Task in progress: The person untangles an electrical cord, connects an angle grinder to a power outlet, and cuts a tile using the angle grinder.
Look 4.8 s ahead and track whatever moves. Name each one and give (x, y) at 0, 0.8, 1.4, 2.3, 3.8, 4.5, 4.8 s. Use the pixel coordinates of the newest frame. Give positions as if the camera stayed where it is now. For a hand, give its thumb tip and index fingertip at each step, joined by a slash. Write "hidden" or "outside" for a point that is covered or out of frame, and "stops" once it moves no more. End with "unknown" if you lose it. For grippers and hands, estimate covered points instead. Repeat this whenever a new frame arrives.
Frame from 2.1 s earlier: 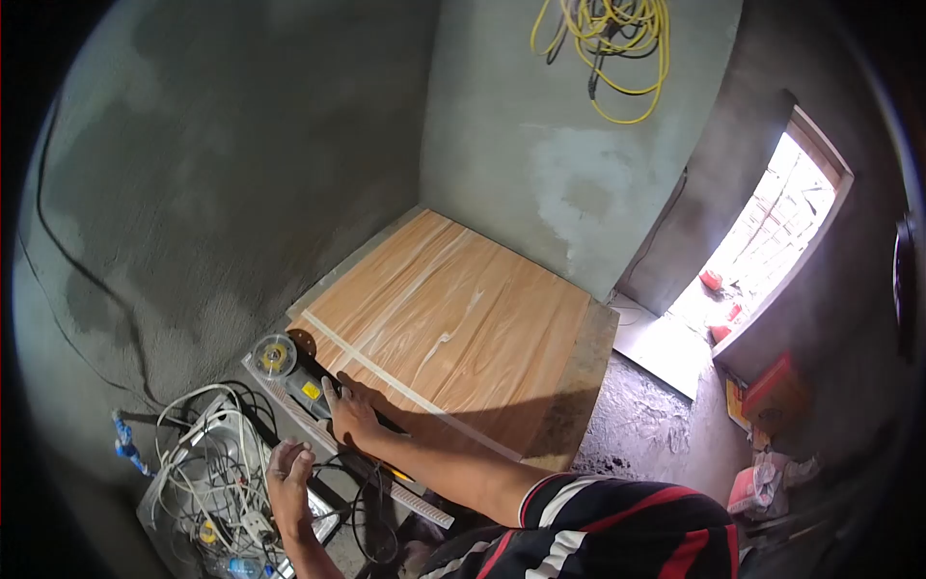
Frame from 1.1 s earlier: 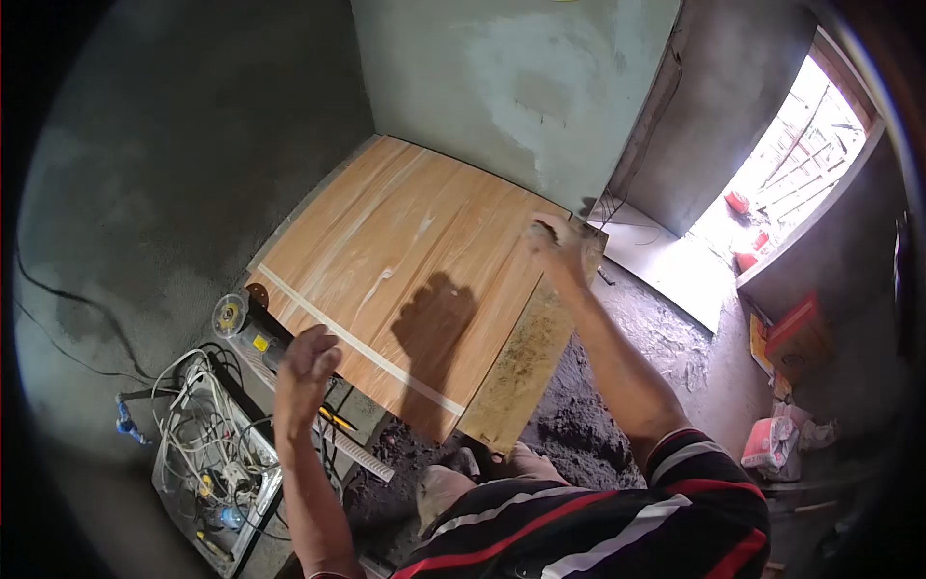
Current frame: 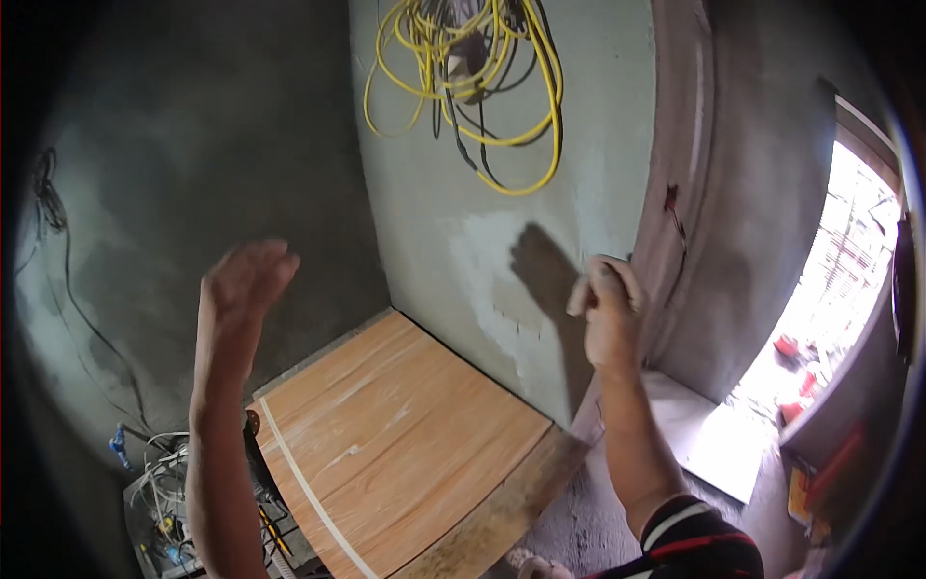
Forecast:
coiled yellow electrical cord: (466, 72) (455, 67) (437, 62) (436, 50) (455, 43) (443, 42) (438, 32)
white light bulb in black socket: (464, 80) (464, 80) (464, 80) (443, 63) (455, 59) (479, 52) (472, 47)
left hand: (287, 262)/(283, 256) outside outside outside outside outside outside
right hand: (598, 270)/(588, 262) (608, 177)/(646, 125) (616, 174)/(639, 130) (655, 125)/(669, 102) outside outside outside

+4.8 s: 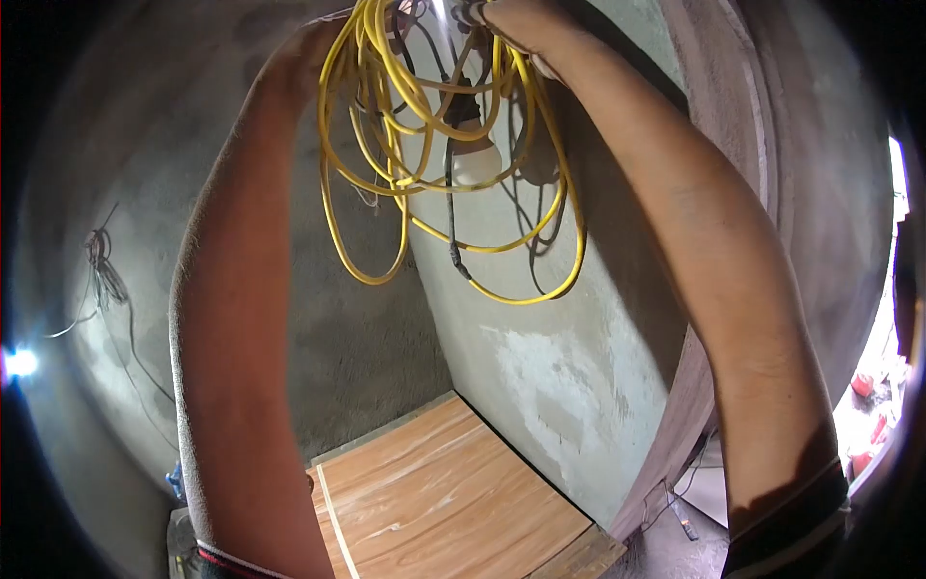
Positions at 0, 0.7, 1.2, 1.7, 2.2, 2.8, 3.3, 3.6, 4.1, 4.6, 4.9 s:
coiled yellow electrical cord: (437, 138) (445, 124) (438, 124) (425, 108) (473, 133) (463, 136) (448, 111) (442, 121) (451, 190) (473, 354) (444, 443)
white light bulb in black socket: (473, 156) (488, 149) (497, 144) (476, 127) (455, 136) (448, 140) (450, 166) (446, 159) (451, 148) (428, 165) (438, 161)
left hand: (361, 18)/(366, 20) (372, 53)/(376, 55) (367, 51)/(372, 53) (366, 39)/(370, 43) (354, 43)/(357, 46) (367, 44)/(370, 49) (365, 22)/(369, 28) (378, 14)/(384, 20) (390, 13)/(395, 20) outside/(388, 12) (387, 14)/(372, 29)
right hand: (474, 11)/(473, 7) outside/(482, 1) outside outside outside/(495, 2) outside/(486, 11) outside/(468, 8) (458, 2)/(466, 12) (502, 46)/(505, 51) (501, 275)/(488, 260) (434, 372)/(424, 365)

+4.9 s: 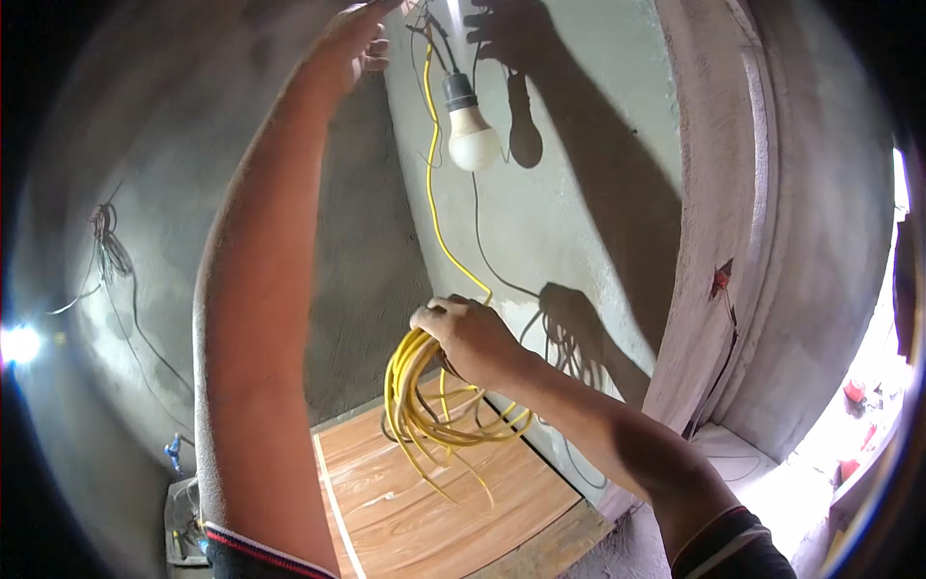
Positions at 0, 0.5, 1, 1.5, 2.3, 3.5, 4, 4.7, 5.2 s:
coiled yellow electrical cord: (441, 398) (298, 395) (192, 396) (159, 429) (169, 409) (88, 366) (83, 362) (85, 365) (90, 287)
left hand: outside/(386, 12) (294, 390)/(261, 312) (153, 320)/(148, 298) (153, 381)/(155, 357) (126, 365)/(132, 351) (66, 333)/(67, 318) (65, 331)/(62, 308) (67, 338)/(69, 321) (66, 258)/(69, 256)
right hand: (434, 329)/(425, 322) (292, 319)/(280, 303) (168, 369)/(197, 341) (165, 323)/(171, 313) (187, 263)/(191, 235) (117, 383)/(121, 344) (92, 315)/(100, 303) (93, 227)/(98, 225) (88, 243)/(97, 231)

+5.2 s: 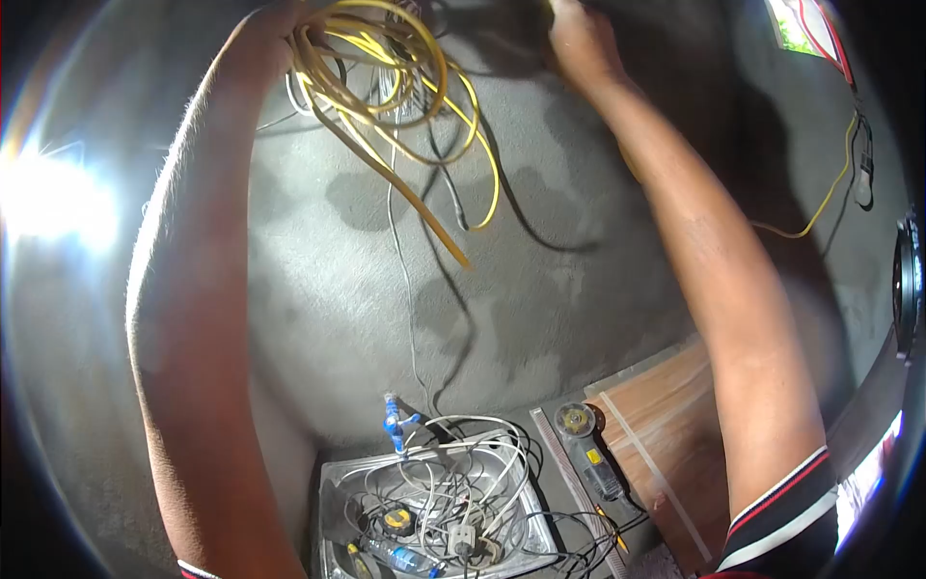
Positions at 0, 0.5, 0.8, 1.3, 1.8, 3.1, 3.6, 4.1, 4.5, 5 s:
coiled yellow electrical cord: (388, 87) (374, 138) (422, 75) (437, 75) (423, 70) (416, 72) (411, 78) (402, 64) (407, 69) (404, 100)
left hand: (313, 14)/(317, 21) (361, 45)/(366, 37) outside (374, 18)/(365, 12) (374, 36)/(345, 29) (379, 45)/(363, 20) (380, 37)/(356, 11) (379, 52)/(357, 14) (373, 57)/(361, 11) (372, 61)/(366, 53)
right hand: outside (495, 75)/(492, 68) (502, 77)/(503, 76) (551, 90)/(564, 63) (455, 143)/(462, 132) (510, 22)/(512, 27) (453, 11)/(457, 23) outside outside (308, 37)/(292, 35)

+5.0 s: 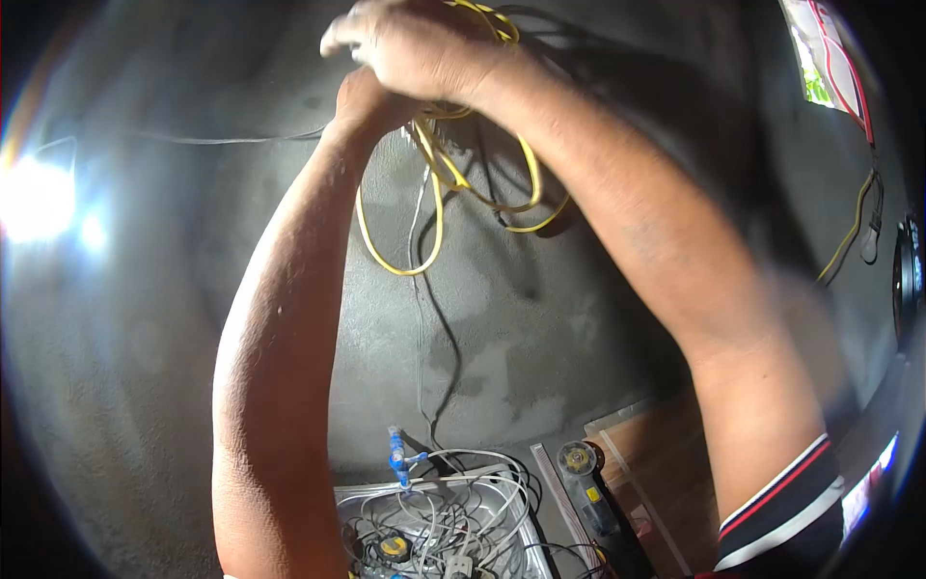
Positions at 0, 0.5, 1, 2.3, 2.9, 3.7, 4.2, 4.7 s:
coiled yellow electrical cord: (449, 138) (465, 115) (449, 129) (424, 264) (753, 302) (414, 150) (431, 183) (454, 163)
left hand: (413, 86)/(406, 75) (370, 223)/(376, 193) (389, 152)/(389, 138) (345, 404)/(350, 395) (443, 521)/(445, 516) (428, 520)/(436, 519) (425, 523)/(424, 511) (428, 526)/(429, 518)
right hand: (351, 51)/(331, 45) (388, 179)/(371, 169) (420, 324)/(402, 294) (494, 303)/(476, 324) (546, 460)/(542, 469) (718, 407)/(712, 404) (725, 333)/(729, 317) (712, 308)/(724, 285)

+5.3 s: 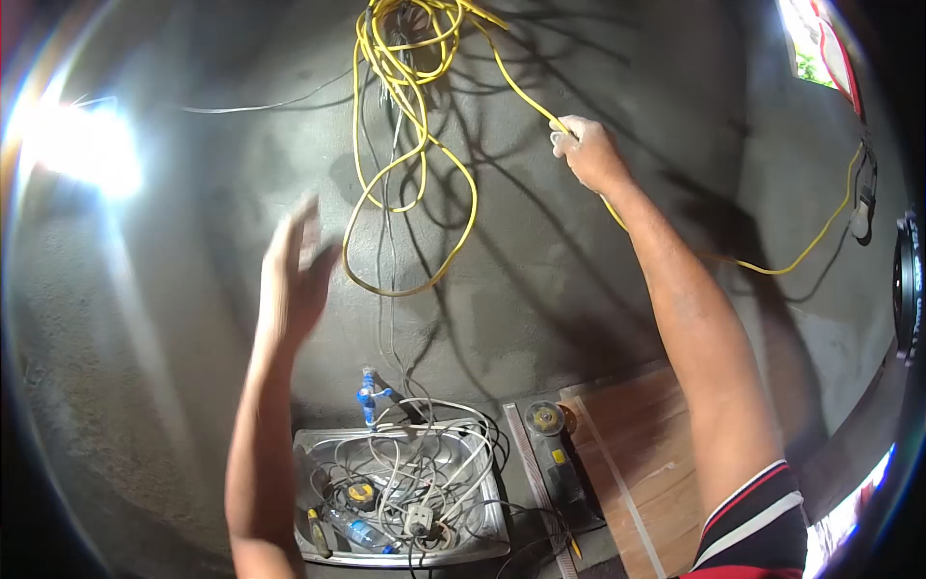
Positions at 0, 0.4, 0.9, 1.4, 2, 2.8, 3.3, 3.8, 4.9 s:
coiled yellow electrical cord: (408, 109) (409, 113) hidden hidden (418, 120) (397, 219) (386, 297) (386, 297) hidden
left hand: (336, 246)/(315, 203) (398, 9)/outside unknown
right hand: (553, 135)/(556, 124) (516, 66)/(519, 62) unknown

